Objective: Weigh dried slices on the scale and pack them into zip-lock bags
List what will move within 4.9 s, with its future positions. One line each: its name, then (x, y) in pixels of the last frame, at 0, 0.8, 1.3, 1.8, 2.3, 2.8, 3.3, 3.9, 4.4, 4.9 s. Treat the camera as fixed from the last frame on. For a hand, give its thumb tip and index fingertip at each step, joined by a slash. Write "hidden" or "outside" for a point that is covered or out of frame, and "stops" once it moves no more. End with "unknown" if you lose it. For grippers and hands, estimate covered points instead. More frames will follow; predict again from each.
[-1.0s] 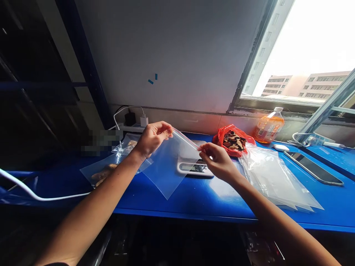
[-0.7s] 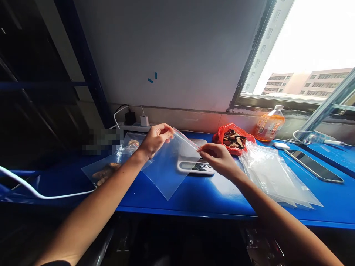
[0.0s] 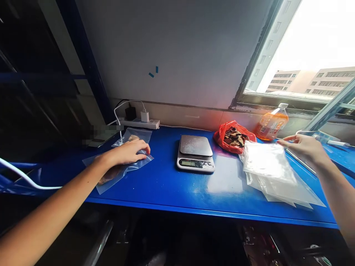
clear zip-lock bag: (213, 158) (263, 159) stops
clear zip-lock bag: (118, 170) (172, 170) (160, 172) (162, 181) (190, 180) (175, 131) (195, 127) (263, 127) (253, 113) (252, 113)
left hand: (148, 156)/(149, 155) (190, 157)/(191, 159) (183, 153)/(184, 155) (185, 157)/(187, 157) (178, 147)/(178, 148) (156, 116)/(153, 117) (171, 129)/(168, 130) (180, 150)/(183, 132) (177, 148)/(182, 137) (176, 148)/(181, 136)

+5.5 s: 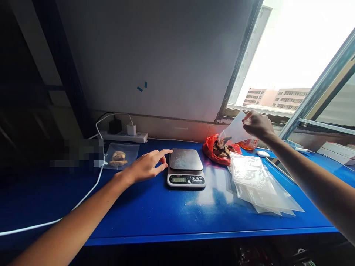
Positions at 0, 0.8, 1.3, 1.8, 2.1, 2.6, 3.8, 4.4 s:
clear zip-lock bag: (235, 130) (244, 125) (178, 151) (170, 167) (163, 199) (183, 228) (187, 190) (270, 185)
left hand: (166, 166)/(172, 152) (173, 168)/(177, 162) (156, 141)/(159, 145) (152, 140)/(151, 147) (165, 156)/(161, 162) (178, 179)/(177, 183) (162, 154)/(159, 159) (139, 158)/(142, 155)
right hand: (242, 124)/(243, 122) (258, 118)/(259, 116) (185, 164)/(192, 172) (176, 198)/(178, 197) (193, 159)/(190, 154) (185, 182)/(181, 171) (202, 155)/(201, 162) (250, 146)/(253, 147)

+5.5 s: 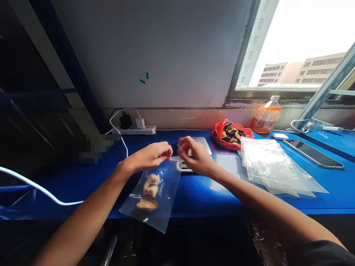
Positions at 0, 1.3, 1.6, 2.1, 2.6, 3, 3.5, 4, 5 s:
clear zip-lock bag: (152, 194) (161, 187) (186, 201) (174, 133) (274, 85) (270, 116) (231, 112) (235, 95) (196, 144)
red plastic bag of dried slices: (231, 134) (231, 134) (231, 134) (231, 134) (231, 134) (229, 133) (216, 133) (217, 133) (217, 129)
left hand: (168, 158)/(169, 161) (178, 158)/(177, 160) (175, 163)/(173, 167) (173, 113)/(169, 118) (226, 102)/(223, 94) (221, 126)/(216, 123) (204, 119)/(200, 117) (205, 116)/(203, 116) (169, 136)/(169, 141)
right hand: (177, 156)/(177, 153) (176, 159)/(190, 163) (179, 153)/(198, 157) (210, 135)/(214, 144) (267, 111)/(270, 111) (280, 120)/(282, 124) (243, 104)/(241, 105) (252, 91)/(249, 89) unknown

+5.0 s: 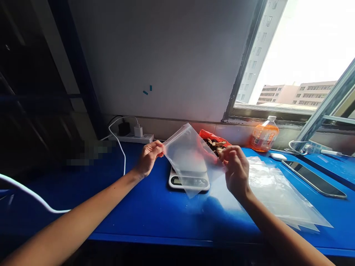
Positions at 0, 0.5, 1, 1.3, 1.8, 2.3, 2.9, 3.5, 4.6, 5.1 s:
clear zip-lock bag: (191, 160) (214, 221) (213, 212) (205, 195) (244, 167) (269, 180) stops
red plastic bag of dried slices: (215, 143) (215, 143) (215, 143) (215, 143) (215, 143) (213, 145) (220, 138) (234, 144) (229, 146) (228, 142)
left hand: (165, 149)/(164, 153) (188, 180)/(187, 185) (188, 178)/(180, 187) (180, 175)/(173, 185) (204, 145)/(202, 150) (200, 134)/(200, 131) (200, 131)/(201, 135) (225, 137)/(225, 137) (221, 152)/(223, 155) (219, 151)/(217, 152)

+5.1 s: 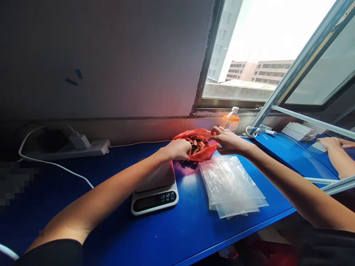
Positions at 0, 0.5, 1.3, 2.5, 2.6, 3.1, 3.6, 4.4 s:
red plastic bag of dried slices: (196, 145) (196, 145) (198, 149) (197, 145) (196, 144) (197, 145) (195, 148) (190, 149)
left hand: (188, 158)/(186, 159) (194, 156)/(191, 159) (204, 135)/(207, 134) (180, 151)/(178, 156) (175, 149)/(174, 154) (182, 153)/(182, 154) (186, 157)/(187, 154) (120, 181)/(125, 177)
right hand: (216, 146)/(209, 143) (212, 149)/(213, 153) (219, 145)/(220, 142) (211, 155)/(213, 159) (212, 154)/(214, 158) (212, 153)/(213, 158) (195, 145)/(200, 140) (191, 150)/(191, 139)

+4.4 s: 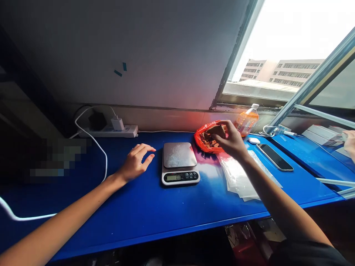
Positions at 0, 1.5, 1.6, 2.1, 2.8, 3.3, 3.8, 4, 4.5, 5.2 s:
tan dried slices: (216, 132) (180, 154) stops
dark dried slice: hidden (182, 146) (182, 146) (184, 151) (215, 135) hidden hidden hidden hidden hidden
dark dried slice: hidden hidden hidden hidden hidden hidden (219, 126) (199, 133) (181, 146) (181, 146)
left hand: (152, 154)/(155, 152) (147, 160)/(148, 163) (147, 160)/(148, 163) (146, 158)/(146, 161) (147, 158)/(147, 161) (145, 158)/(145, 160) stops
right hand: (212, 134)/(213, 125) (240, 161)/(244, 154) (236, 160)/(240, 153) (180, 143)/(183, 140) (214, 135)/(216, 136) (208, 138)/(209, 140) (223, 132)/(220, 133) (206, 135)/(202, 137) (200, 144)/(192, 138) (216, 139)/(217, 137)

